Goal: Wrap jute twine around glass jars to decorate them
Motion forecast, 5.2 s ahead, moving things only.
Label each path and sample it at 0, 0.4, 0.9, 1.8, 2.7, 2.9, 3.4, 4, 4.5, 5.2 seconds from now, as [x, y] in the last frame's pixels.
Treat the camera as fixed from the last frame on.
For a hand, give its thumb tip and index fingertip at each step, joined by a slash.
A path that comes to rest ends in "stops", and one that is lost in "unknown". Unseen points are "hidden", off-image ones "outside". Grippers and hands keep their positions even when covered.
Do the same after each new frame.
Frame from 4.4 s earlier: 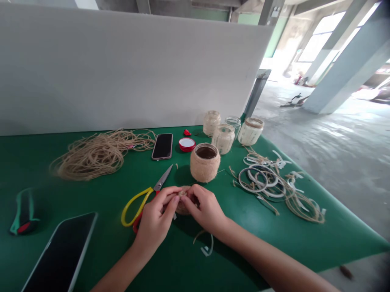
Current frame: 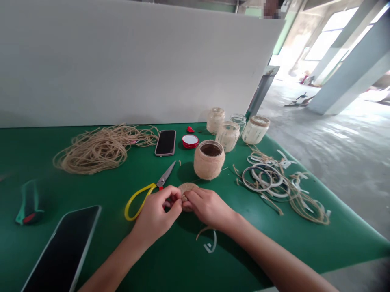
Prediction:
left hand: [180, 200]/[181, 202] [179, 203]/[180, 205] [179, 201]/[180, 204] [177, 203]/[178, 205] [176, 203]/[174, 207] [175, 202]/[175, 206] [177, 200]/[177, 204] [179, 196]/[177, 204] [184, 198]/[182, 203] [184, 199]/[184, 204]

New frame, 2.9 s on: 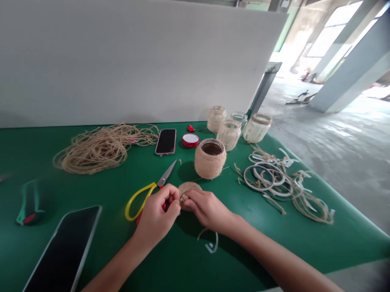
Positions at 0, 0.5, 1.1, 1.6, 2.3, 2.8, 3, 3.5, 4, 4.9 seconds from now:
left hand: [176, 202]/[176, 206] [178, 200]/[177, 204] [179, 196]/[178, 203] [185, 198]/[183, 203] [185, 199]/[185, 204] [186, 199]/[186, 206] [186, 199]/[186, 206] [186, 199]/[186, 206] [186, 200]/[186, 207] [187, 200]/[189, 204]

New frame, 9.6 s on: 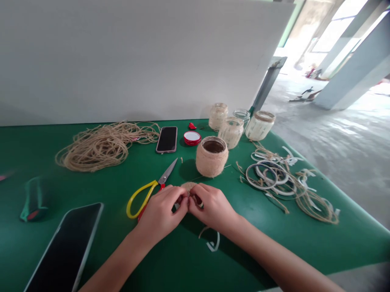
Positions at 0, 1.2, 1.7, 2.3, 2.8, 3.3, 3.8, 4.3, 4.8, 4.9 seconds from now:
left hand: [184, 199]/[186, 200] [180, 197]/[180, 201] [184, 197]/[184, 201] [187, 198]/[190, 200] [188, 199]/[192, 201] [187, 201]/[188, 200] [187, 202]/[188, 204] [181, 200]/[182, 205] [178, 195]/[179, 201] [178, 194]/[178, 200]

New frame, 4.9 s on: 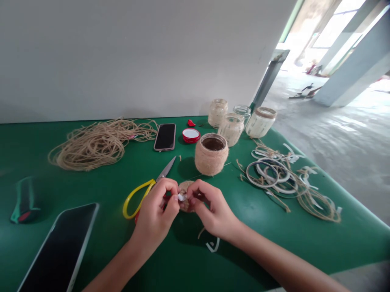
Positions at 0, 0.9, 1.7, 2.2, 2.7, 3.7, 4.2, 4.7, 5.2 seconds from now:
small white scrap of tape backing: [181, 197] [181, 199] [178, 191] [137, 167] [155, 168] stops
left hand: [176, 194]/[176, 200] [175, 197]/[175, 203] [173, 190]/[173, 195] [134, 169]/[138, 159] [180, 188]/[184, 185] [182, 194]/[186, 194] [188, 195]/[188, 194] stops
right hand: [193, 201]/[190, 202] [186, 195]/[188, 200] [193, 190]/[195, 187] [194, 184]/[192, 184] [190, 191]/[186, 186] [188, 197]/[188, 196] [197, 194]/[196, 185] [191, 210]/[193, 189] [189, 222]/[190, 175]

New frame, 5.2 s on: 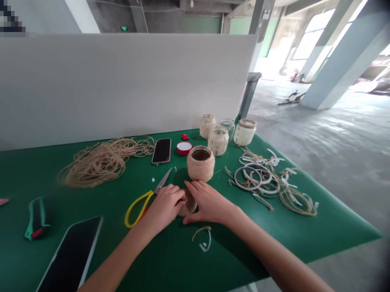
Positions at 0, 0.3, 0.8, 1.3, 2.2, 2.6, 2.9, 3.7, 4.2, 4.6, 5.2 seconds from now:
round twine-covered lid: [186, 203] [183, 202] [183, 207] [194, 199] [207, 154] [199, 149] [200, 152] [200, 153] [194, 147] [169, 120] [173, 118]
jar wrapped in jute twine: [200, 165] [200, 165] [200, 165] [200, 165] [200, 165] [200, 165] [200, 165] [201, 166] [195, 159] [171, 130] [174, 126]
left hand: [183, 200]/[184, 203] [183, 200]/[184, 200] [163, 188]/[170, 187] [183, 193]/[188, 193] [154, 180]/[161, 178] [162, 185]/[168, 186] [168, 183]/[174, 185] [202, 176]/[182, 147] [200, 165]/[185, 144] [178, 132]/[162, 120] [181, 128]/[166, 120]
right hand: [184, 226]/[184, 184] [185, 223]/[179, 180] [186, 228]/[180, 177] [193, 217]/[185, 164] [203, 170]/[208, 119] [194, 160]/[195, 127] [197, 163]/[198, 131] [208, 149]/[209, 130] [227, 162]/[222, 160] [214, 171]/[209, 171] [209, 177]/[204, 177]

